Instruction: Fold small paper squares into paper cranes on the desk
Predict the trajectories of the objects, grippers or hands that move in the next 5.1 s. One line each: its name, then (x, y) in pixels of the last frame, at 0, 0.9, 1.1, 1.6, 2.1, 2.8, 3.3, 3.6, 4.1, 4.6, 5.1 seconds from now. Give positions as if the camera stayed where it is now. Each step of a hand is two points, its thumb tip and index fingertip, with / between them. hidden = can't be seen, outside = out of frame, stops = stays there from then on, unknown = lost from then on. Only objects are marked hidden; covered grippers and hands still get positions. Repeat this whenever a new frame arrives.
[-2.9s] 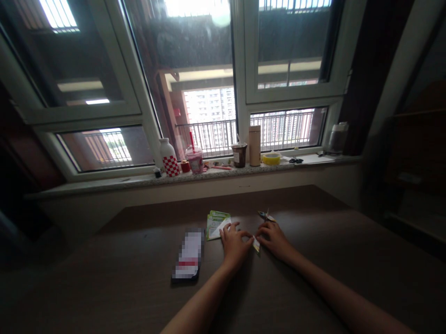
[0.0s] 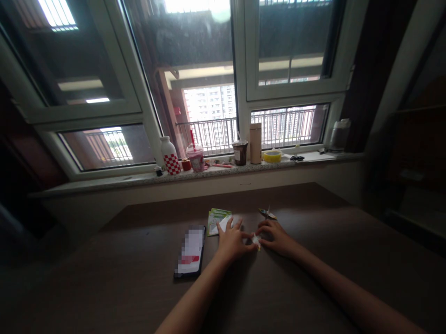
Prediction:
left hand: (258, 246)/(254, 236) (256, 243)/(254, 236) (256, 242)/(254, 236) (255, 235)/(253, 236) (254, 236)/(253, 235) (251, 238)/(252, 234) (252, 238)/(253, 235) (253, 240)/(252, 235) (258, 245)/(254, 237) (254, 244)/(253, 235) unknown
right hand: (259, 241)/(256, 235) (260, 253)/(257, 236) (258, 245)/(257, 236) (258, 235)/(258, 233) (258, 235)/(257, 234) (260, 236)/(257, 235) (259, 236)/(257, 235) (259, 238)/(257, 235) (259, 243)/(257, 235) (260, 249)/(257, 236) (261, 246)/(257, 237)

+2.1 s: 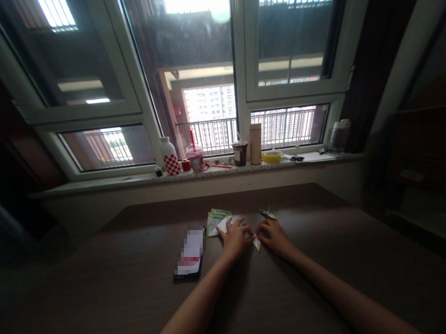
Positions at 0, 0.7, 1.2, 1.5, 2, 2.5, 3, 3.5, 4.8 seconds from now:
left hand: (254, 237)/(253, 236) (251, 239)/(252, 235) (251, 239)/(253, 236) (253, 240)/(252, 236) (258, 246)/(254, 238) (254, 244)/(253, 236) unknown
right hand: (257, 236)/(256, 234) (260, 236)/(256, 236) (259, 237)/(257, 236) (259, 239)/(257, 236) (259, 243)/(257, 236) (260, 250)/(257, 237) (261, 247)/(257, 238) (259, 237)/(258, 238) (259, 238)/(257, 236)

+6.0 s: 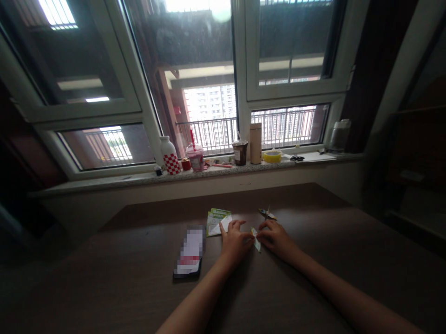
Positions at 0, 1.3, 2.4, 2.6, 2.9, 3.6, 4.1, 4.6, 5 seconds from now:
left hand: (254, 241)/(255, 239) (253, 243)/(253, 240) (255, 243)/(254, 240) (254, 243)/(254, 241) (250, 239)/(251, 239) (256, 241)/(256, 231) (256, 240)/(253, 229) (256, 240)/(252, 228) (254, 239)/(250, 227)

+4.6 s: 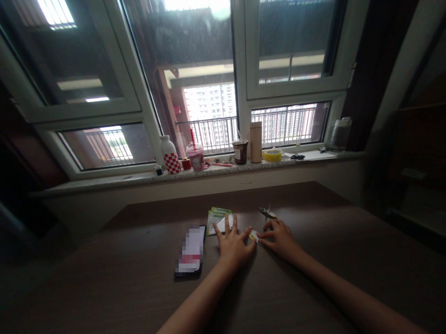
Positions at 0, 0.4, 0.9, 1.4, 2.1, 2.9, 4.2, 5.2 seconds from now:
left hand: (256, 239)/(252, 226) (254, 238)/(251, 226) (254, 237)/(248, 224) (254, 237)/(245, 220) (244, 233)/(247, 233) (247, 235)/(250, 233) (252, 239)/(254, 230) (252, 239)/(254, 232)
right hand: (258, 240)/(257, 237) (258, 240)/(256, 236) (259, 240)/(256, 237) (260, 241)/(257, 237) (260, 240)/(258, 235) (262, 237)/(261, 239) (260, 236)/(255, 232) (264, 231)/(259, 228)

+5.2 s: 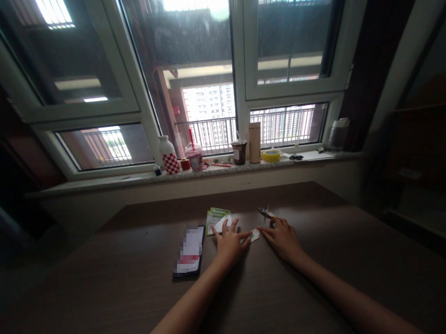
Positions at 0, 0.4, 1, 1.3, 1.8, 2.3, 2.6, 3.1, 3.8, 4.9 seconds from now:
right hand: (262, 231)/(258, 228) (264, 229)/(260, 227) (261, 233)/(256, 229) (261, 232)/(256, 228) (263, 229)/(259, 225) (259, 233)/(255, 229) (259, 234)/(254, 228) (260, 233)/(255, 227) (264, 229)/(258, 224) (257, 239)/(252, 232)

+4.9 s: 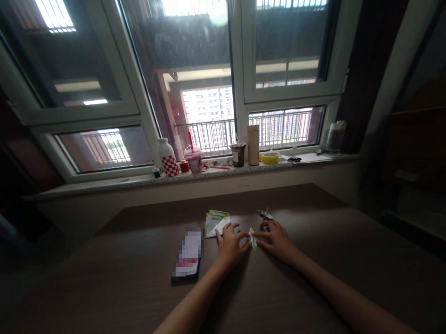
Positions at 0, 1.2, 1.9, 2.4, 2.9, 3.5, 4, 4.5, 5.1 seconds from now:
right hand: (256, 242)/(252, 234) (256, 241)/(254, 238) (256, 241)/(252, 235) (256, 234)/(255, 234) (259, 239)/(255, 241) (257, 242)/(256, 244) (258, 240)/(257, 242) stops

